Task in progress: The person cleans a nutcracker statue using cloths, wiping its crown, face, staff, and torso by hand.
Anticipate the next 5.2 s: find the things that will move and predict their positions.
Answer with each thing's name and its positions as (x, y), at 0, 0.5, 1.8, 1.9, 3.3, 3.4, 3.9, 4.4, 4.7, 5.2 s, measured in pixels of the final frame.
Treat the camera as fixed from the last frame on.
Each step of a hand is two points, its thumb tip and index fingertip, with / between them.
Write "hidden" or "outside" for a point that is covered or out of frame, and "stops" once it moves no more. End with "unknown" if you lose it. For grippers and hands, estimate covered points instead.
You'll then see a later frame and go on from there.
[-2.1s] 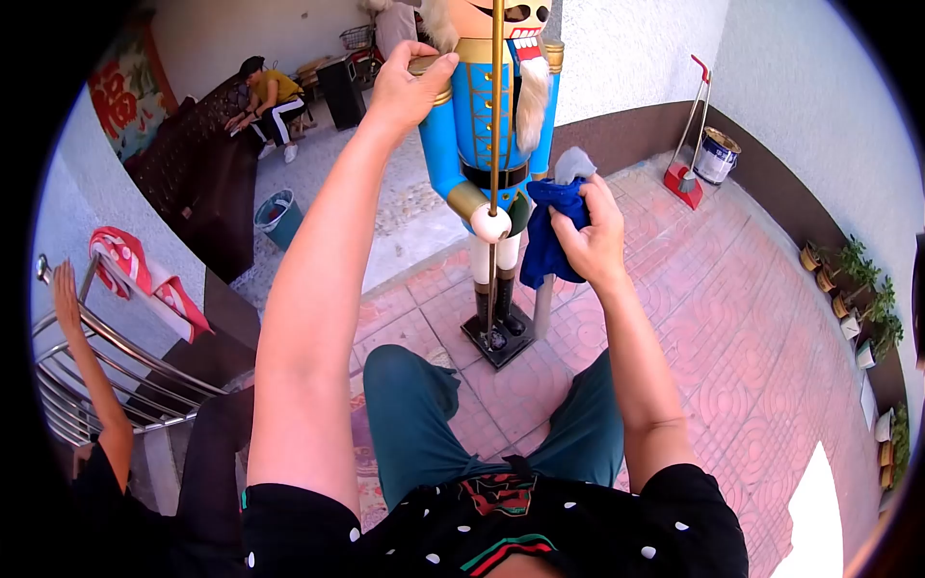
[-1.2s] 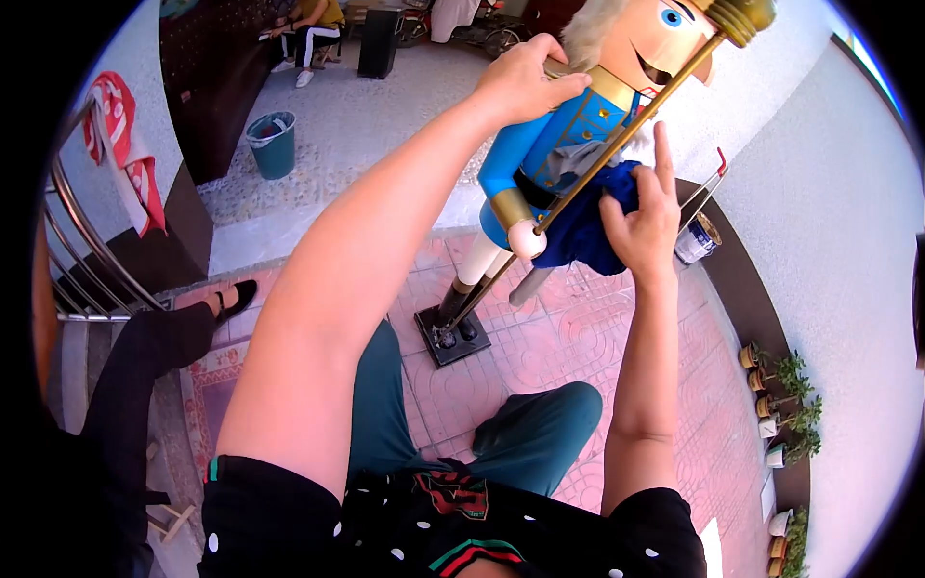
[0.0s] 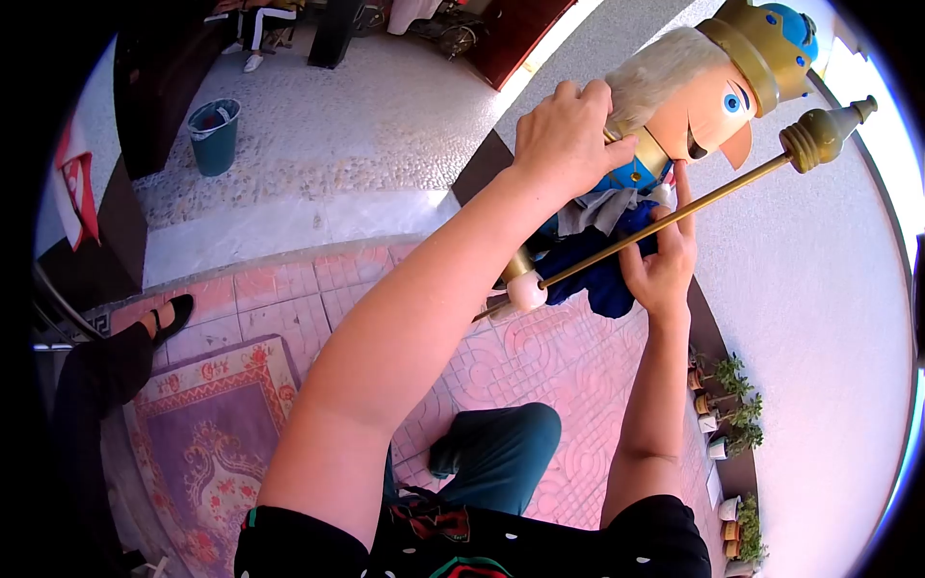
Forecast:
blue and gold nutcracker statue: (578, 220) (560, 204) (562, 179) (585, 180) (565, 180) (570, 192) (575, 209) (574, 212) (578, 212) (559, 205)
bunch of blue and gray cloths: (600, 257) (586, 270) (597, 250) (603, 251) (592, 246) (599, 258) (684, 218) (624, 246) (635, 258) (615, 286)
left hand: (629, 146)/(599, 109) (618, 132)/(585, 97) (645, 102)/(598, 89) (645, 145)/(615, 119) (642, 151)/(624, 118) (649, 157)/(628, 124) (643, 149)/(618, 121) (641, 147)/(609, 123) (639, 146)/(613, 126) (621, 129)/(584, 101)
right hand: (634, 232)/(648, 206) (611, 250)/(621, 229) (622, 226)/(641, 196) (625, 226)/(641, 197) (625, 229)/(642, 199) (632, 236)/(645, 212) (697, 203)/(714, 193) (642, 196)/(643, 184) (660, 235)/(673, 204) (635, 259)/(631, 227)

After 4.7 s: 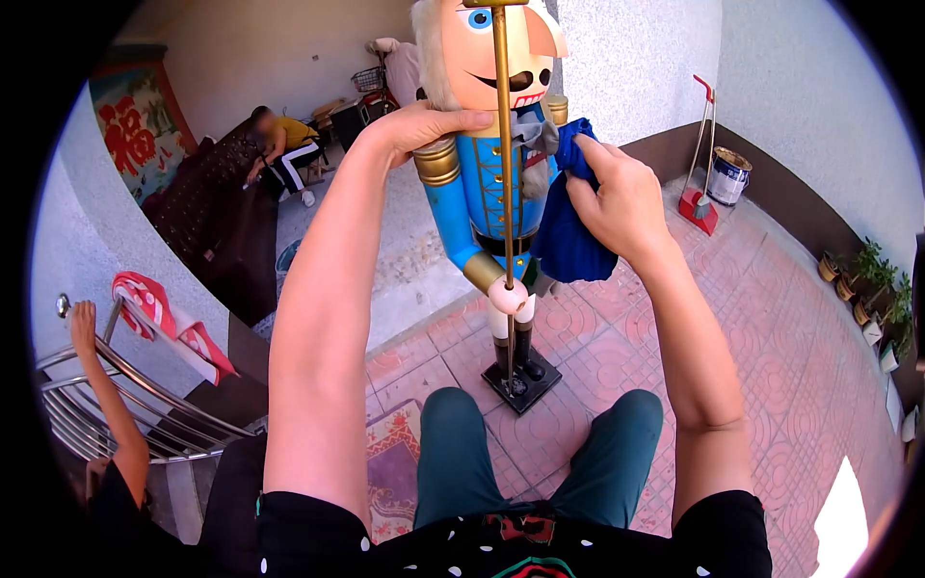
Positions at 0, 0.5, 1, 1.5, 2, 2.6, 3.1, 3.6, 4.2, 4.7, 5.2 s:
blue and gold nutcracker statue: (499, 210) (489, 212) (495, 208) (488, 212) (485, 216) (491, 210) (479, 211) (496, 206) stops
bunch of blue and gray cloths: (569, 217) (573, 253) (549, 216) (534, 161) (543, 214) (540, 147) (526, 145) (555, 113) (564, 167) (548, 59) (564, 89)
left hand: (492, 121)/(486, 115) (471, 121)/(459, 114) (491, 117)/(480, 110) (472, 121)/(468, 115) (467, 121)/(463, 119) (489, 117)/(481, 109) (478, 117)/(471, 112) (490, 124)/(481, 127) (489, 122)/(481, 121) (486, 122)/(479, 117) (481, 112)/(475, 111)
right hand: (578, 178)/(576, 137) (575, 216)/(558, 188) (549, 175)/(545, 156) (520, 163)/(528, 132) (539, 171)/(531, 157) (548, 73)/(560, 76) (539, 69)/(542, 71) outside (564, 94)/(569, 97) outside (512, 18)/(541, 2)

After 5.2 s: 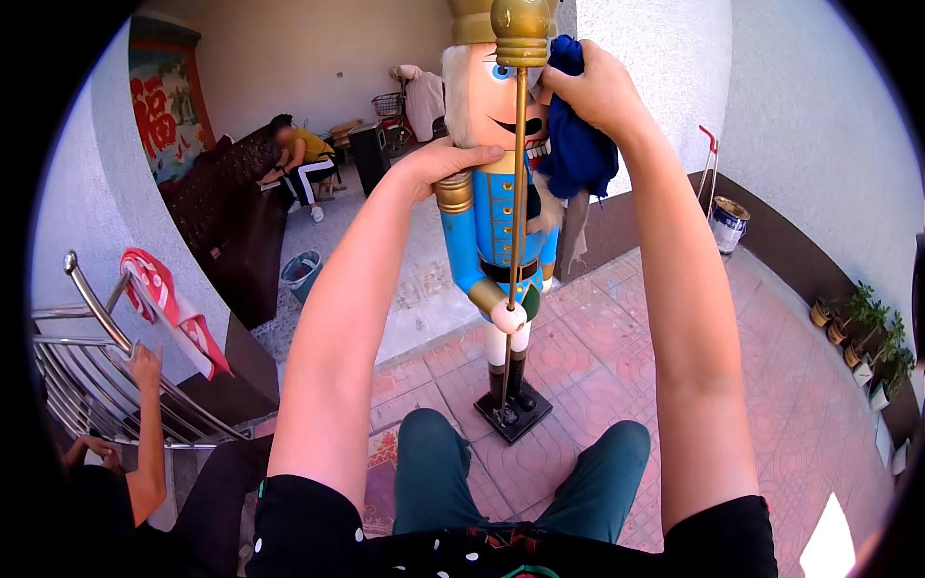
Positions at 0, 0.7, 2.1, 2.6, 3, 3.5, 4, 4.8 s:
blue and gold nutcracker statue: (504, 243) (521, 243) (563, 255) (558, 267) (558, 267) (558, 267) (550, 246) (562, 256)
bunch of blue and gray cloths: (578, 137) (592, 149) (623, 368) (574, 376) (504, 407) (564, 377) (564, 267) (566, 291)
left hand: (506, 151)/(498, 149) (495, 169)/(479, 153) (497, 164)/(488, 164) (554, 401)/(555, 367) (467, 369)/(506, 365) (512, 368)/(492, 338) (526, 294)/(502, 265) (522, 294)/(500, 263)
right hand: (541, 71)/(567, 56) (561, 77)/(591, 73) (659, 302)/(648, 299) (602, 322)/(590, 313) (566, 379)/(582, 365) (570, 377)/(579, 354) (562, 275)/(596, 252) (571, 297)/(594, 278)

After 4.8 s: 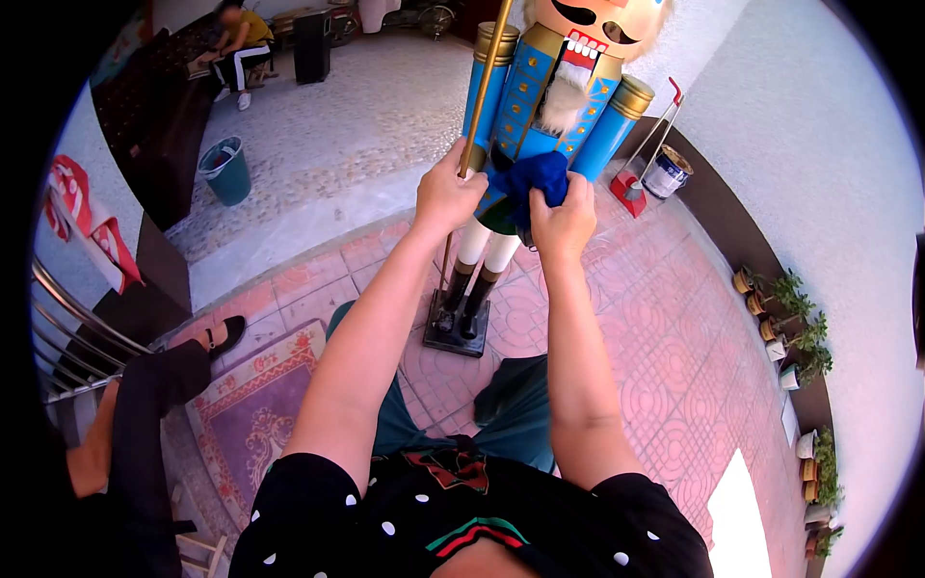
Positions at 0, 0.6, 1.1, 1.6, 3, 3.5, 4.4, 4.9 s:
blue and gold nutcracker statue: (535, 144) (535, 148) (519, 147) (526, 119) (514, 125) (516, 121) (506, 115) (505, 114)
bunch of blue and gray cloths: (532, 182) (524, 195) (497, 93) (460, 139) (459, 129) (461, 138) stops
left hand: (481, 177)/(459, 142) (481, 176)/(460, 141) (485, 179)/(461, 143) (486, 188)/(478, 146) (458, 110)/(464, 84) (469, 108)/(478, 98) (476, 92)/(488, 78) (477, 91)/(485, 75)
right hand: (536, 188)/(564, 175) (524, 206)/(548, 183) (506, 106)/(515, 80) (483, 175)/(473, 133) (476, 106)/(466, 117) stops

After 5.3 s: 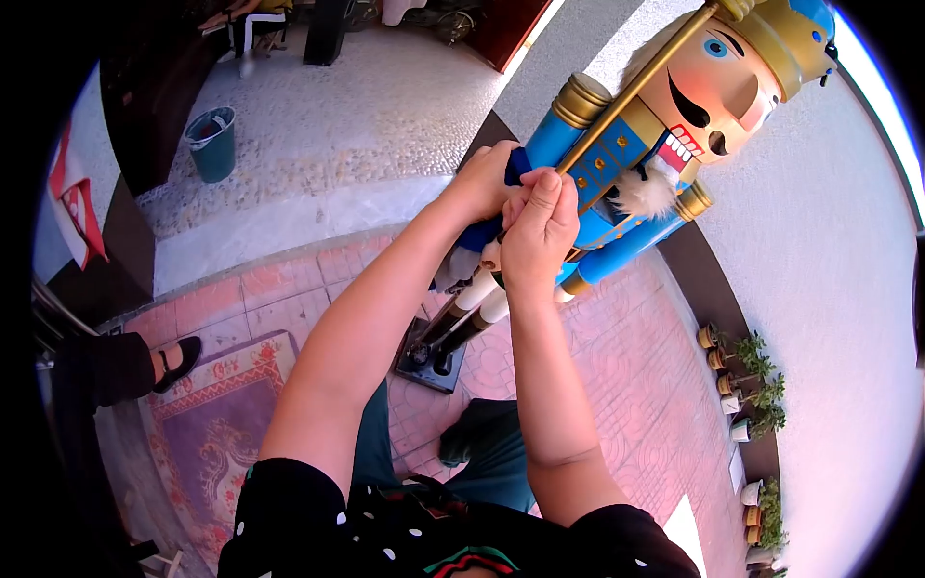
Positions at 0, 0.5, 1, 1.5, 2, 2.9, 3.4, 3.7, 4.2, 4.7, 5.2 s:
blue and gold nutcracker statue: (590, 210) (598, 236) (636, 256) (636, 256) (580, 219) (581, 218) (574, 217) (576, 219) (575, 219) (570, 222) (582, 219)
bunch of blue and gray cloths: (484, 224) (439, 266) (560, 312) (670, 280) (677, 134) (693, 139) (708, 151) (709, 149) (710, 184) (595, 114) (749, 210)
left hand: (533, 189)/(518, 151) (452, 214)/(454, 201) (567, 275)/(596, 205) (593, 251)/(559, 177) (516, 246)/(514, 205) (514, 248)/(515, 203) (512, 249)/(510, 204) stops
right hand: (553, 174)/(523, 186) (545, 170)/(523, 180) (553, 318)/(560, 264) (698, 281)/(705, 262) (653, 152)/(690, 121) (690, 156)/(718, 133) (695, 149)/(751, 159) (695, 147)/(745, 158) (708, 187)/(733, 185) (617, 126)/(619, 119) (771, 202)/(788, 188)

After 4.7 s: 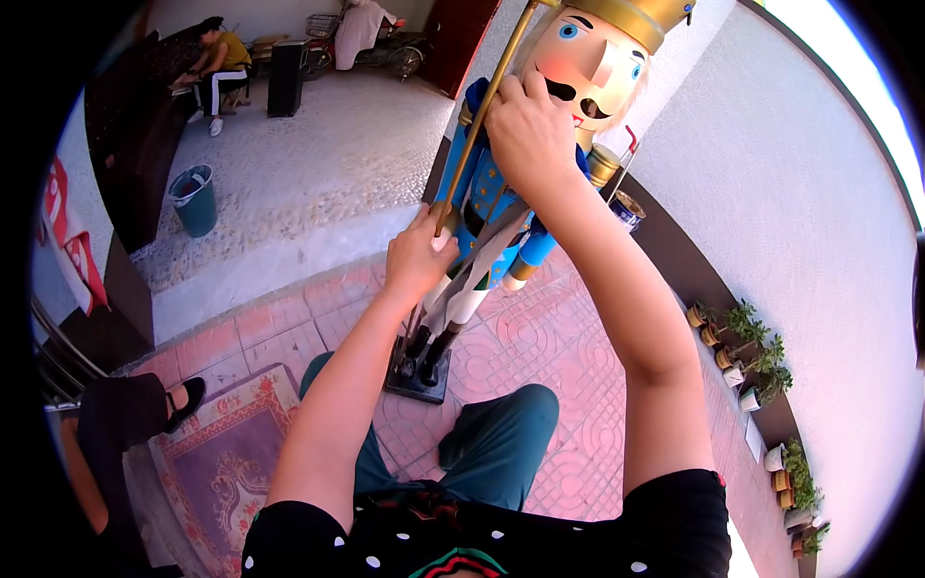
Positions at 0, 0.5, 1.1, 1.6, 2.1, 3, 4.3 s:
bunch of blue and gray cloths: (483, 116) (633, 153) (579, 164) (610, 167) (581, 147) (627, 87) outside
right hand: (502, 120)/(505, 114) (651, 139)/(666, 122) (594, 166)/(593, 141) (585, 20)/(583, 13) (568, 23)/(563, 16) (637, 51)/(640, 25) outside

